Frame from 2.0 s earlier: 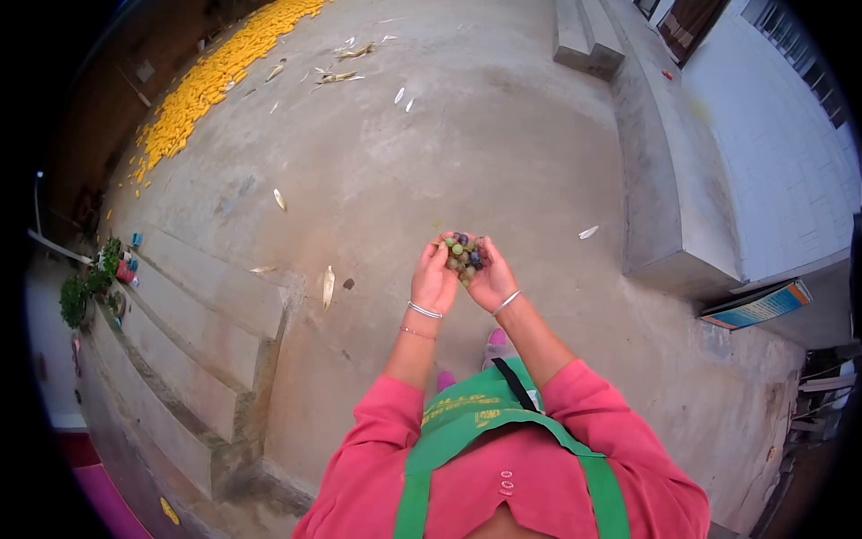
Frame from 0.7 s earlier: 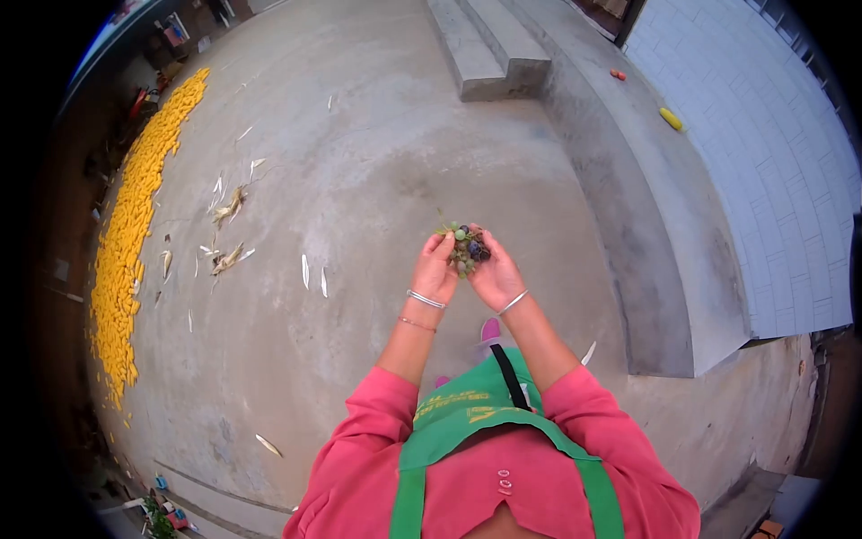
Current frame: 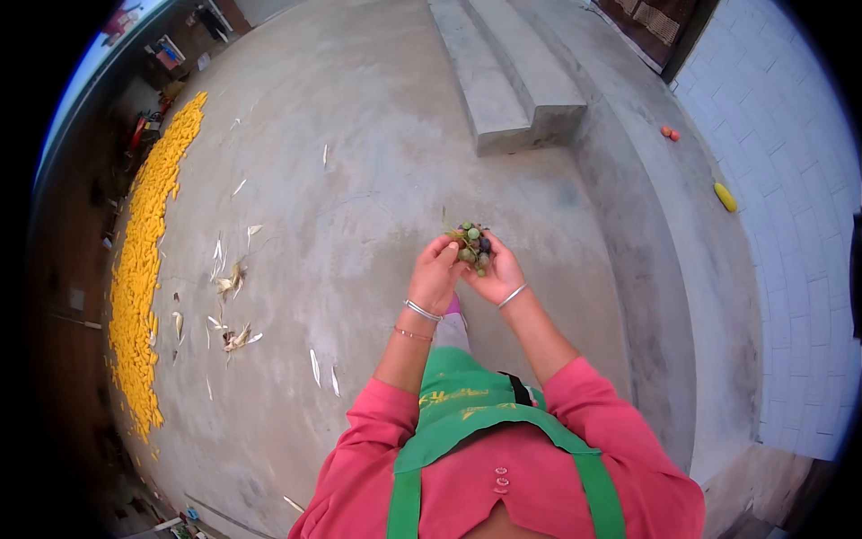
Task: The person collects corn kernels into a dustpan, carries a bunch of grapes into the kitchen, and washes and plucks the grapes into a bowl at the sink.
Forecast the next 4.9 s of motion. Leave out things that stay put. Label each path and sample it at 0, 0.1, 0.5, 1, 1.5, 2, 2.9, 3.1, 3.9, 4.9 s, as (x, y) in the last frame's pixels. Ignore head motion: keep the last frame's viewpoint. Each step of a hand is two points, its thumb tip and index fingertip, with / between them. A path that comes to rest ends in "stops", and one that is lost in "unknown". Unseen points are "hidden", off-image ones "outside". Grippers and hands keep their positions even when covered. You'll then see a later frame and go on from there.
bunch of green and purple grapes: (473, 248) (474, 197) (506, 79) (512, 16) outside outside outside outside outside outside
brown patterned door curtain: (649, 22) (649, 22) (649, 22) (649, 22) (649, 22) (649, 22) (649, 22) outside outside hidden
left hand: (455, 244)/(463, 237) (460, 188)/(465, 184) (497, 68)/(500, 70) (504, 9)/(509, 9) outside outside outside outside unknown
right hand: (483, 232)/(469, 225) (486, 187)/(472, 181) (524, 76)/(513, 71) (527, 15)/(519, 12) outside outside outside outside outside unknown

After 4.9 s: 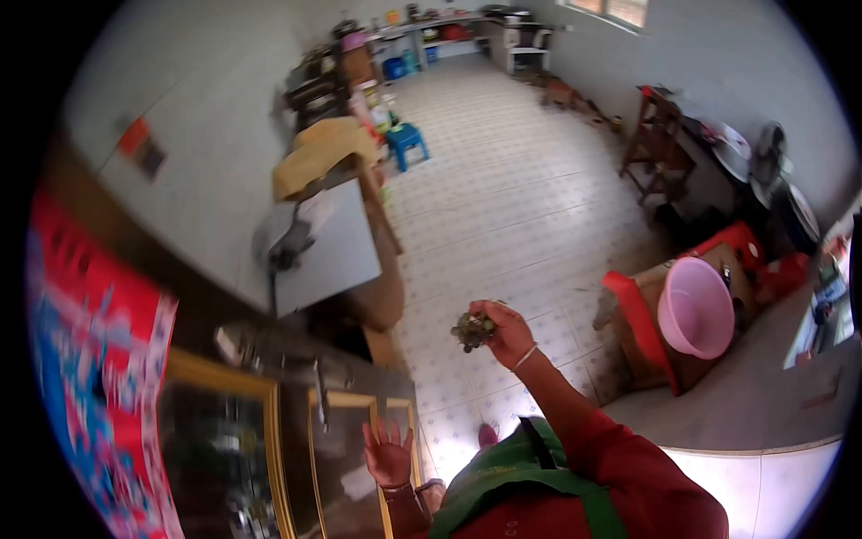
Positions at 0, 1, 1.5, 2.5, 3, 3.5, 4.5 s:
bunch of green and purple grapes: (473, 330) (430, 91) (439, 59) (416, 30) (407, 23) (395, 24) (383, 20)
left hand: (364, 450)/(363, 425) (418, 92)/(428, 88) (433, 60)/(441, 57) (412, 33)/(416, 31) (404, 25)/(407, 24) (392, 25)/(395, 24) (380, 21)/(383, 20)
right hand: (490, 305)/(479, 308) (434, 81)/(430, 83) (443, 52)/(441, 54) (417, 24)/(415, 26) (408, 20)/(407, 21) (395, 20)/(394, 21) (383, 17)/(382, 18)

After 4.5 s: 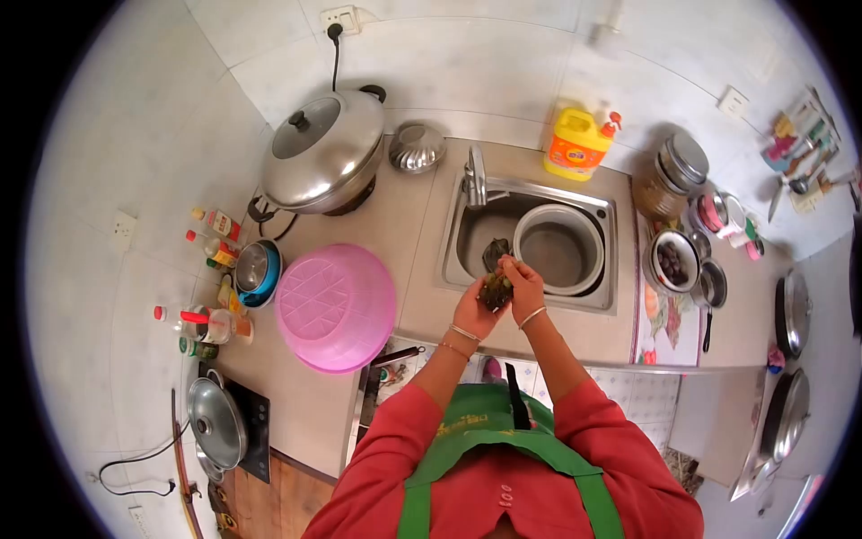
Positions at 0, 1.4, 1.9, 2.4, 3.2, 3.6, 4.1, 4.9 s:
bunch of green and purple grapes: (494, 288) (475, 234) (478, 233) (473, 230) (469, 229) (471, 232) (477, 230) (476, 237)
left hand: (480, 280)/(496, 276) (465, 222)/(476, 223) (473, 221)/(483, 223) (469, 222)/(481, 220) (465, 218)/(479, 218) (466, 222)/(478, 221) (469, 215)/(484, 217) (470, 223)/(481, 226)
right hand: (507, 264)/(501, 262) (485, 214)/(481, 213) (479, 224)/(479, 221) (462, 239)/(461, 228) (468, 239)/(470, 233) (472, 241)/(470, 229) (493, 215)/(487, 221) (482, 223)/(484, 227)

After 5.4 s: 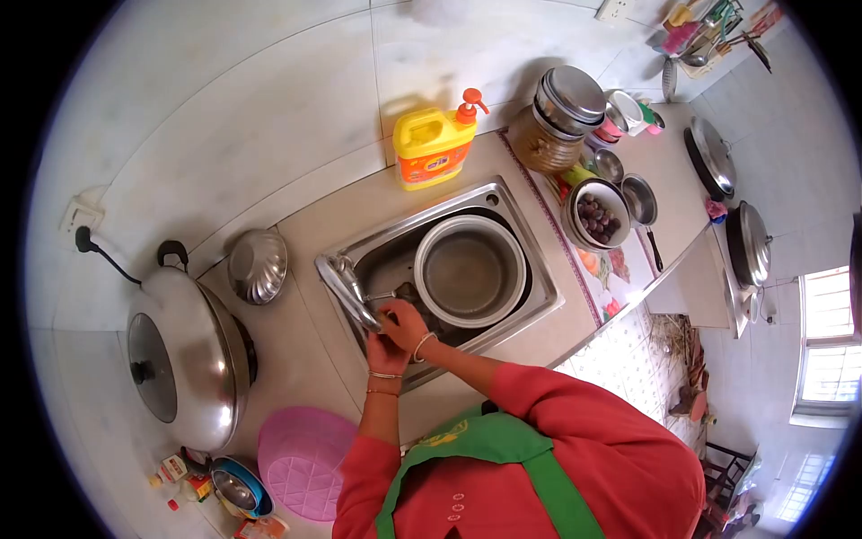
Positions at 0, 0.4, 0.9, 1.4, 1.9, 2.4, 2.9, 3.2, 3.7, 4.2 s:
bunch of green and purple grapes: (385, 321) (389, 324) (389, 327) (390, 330) (384, 336) (387, 319) (384, 311) (388, 319) (395, 344) (389, 362)
left hand: (381, 320)/(391, 308) (378, 318)/(394, 308) (372, 318)/(385, 308) (373, 316)/(384, 304) (371, 319)/(384, 314) (369, 305)/(381, 298) (367, 303)/(380, 297) (373, 308)/(386, 300) (372, 340)/(382, 329) (351, 363)/(362, 347)
right hand: (382, 322)/(384, 308) (386, 311)/(385, 304) (377, 329)/(378, 317) (385, 305)/(379, 306) (384, 305)/(383, 308) (387, 297)/(388, 298) (380, 285)/(383, 286) (382, 287)/(384, 289) (397, 330)/(395, 328) (400, 342)/(398, 343)

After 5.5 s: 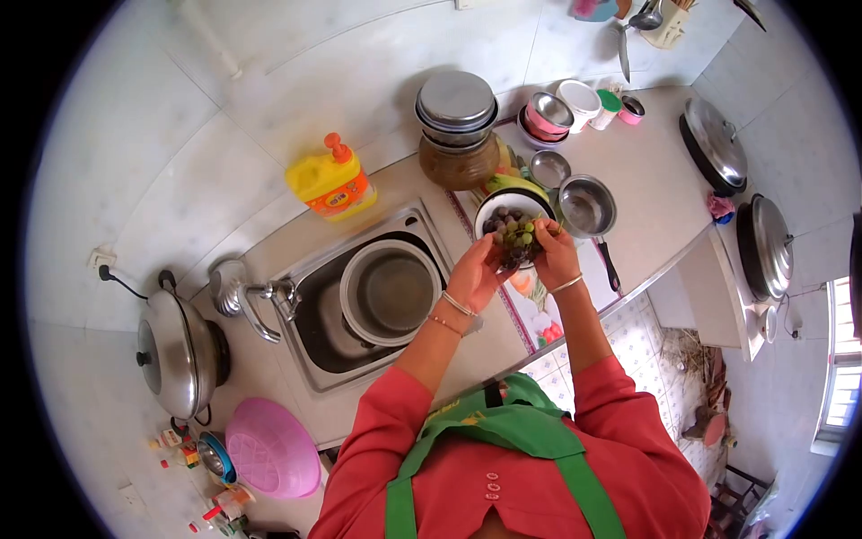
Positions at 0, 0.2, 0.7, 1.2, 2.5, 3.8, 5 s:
bunch of green and purple grapes: (517, 240) (503, 250) (376, 335) (325, 364) (313, 363) (304, 361) (390, 330)
left hand: (487, 238)/(502, 235) (476, 239)/(492, 238) (351, 319)/(360, 319) (308, 351)/(315, 351) (292, 356)/(297, 354) (290, 373)/(300, 364) (375, 347)/(382, 346)
right hand: (540, 223)/(535, 223) (521, 225)/(519, 227) (369, 310)/(369, 314) (312, 351)/(318, 349) (303, 342)/(307, 344) (299, 338)/(302, 339) (397, 321)/(401, 316)

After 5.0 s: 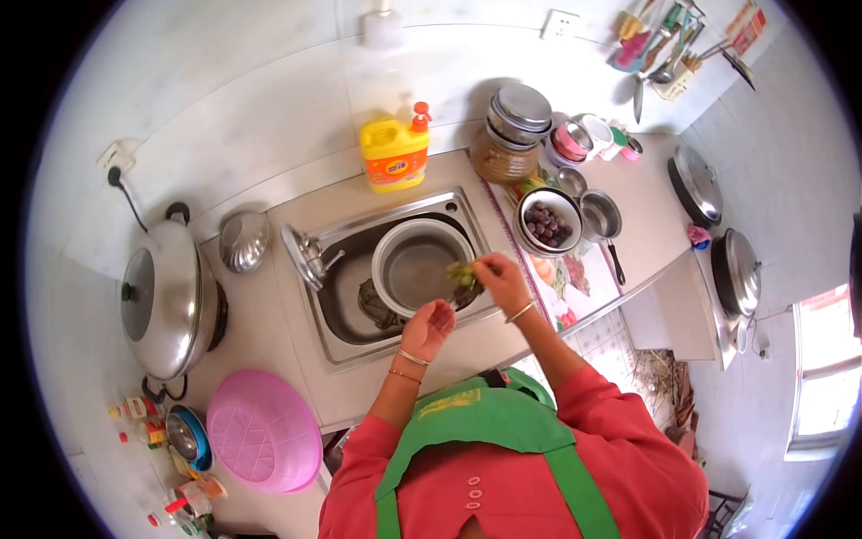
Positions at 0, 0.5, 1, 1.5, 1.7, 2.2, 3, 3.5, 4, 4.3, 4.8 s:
bunch of green and purple grapes: (463, 278) (566, 224) (576, 205) hidden hidden hidden (566, 198) (560, 193) (445, 245) (370, 302) (306, 347)
white bowl of dark grapes: (550, 221) (550, 221) (550, 221) (550, 221) (546, 221) (548, 221) (545, 226) (541, 222) (444, 286) (381, 329) (330, 354)
left hand: (430, 304)/(437, 303) (452, 298)/(458, 299) (423, 310)/(429, 309) (416, 314)/(421, 313) (429, 313)/(434, 312) (518, 248)/(518, 249) (538, 223)/(530, 226) (531, 229)/(520, 220) (440, 321)/(420, 291) (379, 363)/(357, 333) (323, 383)/(309, 361)
right hand: (475, 267)/(475, 266) (578, 219)/(577, 221) (589, 193)/(588, 196) (575, 180)/(574, 186) (571, 185)/(573, 192) (578, 197)/(578, 195) (582, 203)/(580, 197) (577, 198)/(576, 189) (467, 245)/(460, 234) (374, 312)/(369, 285) (321, 355)/(310, 343)

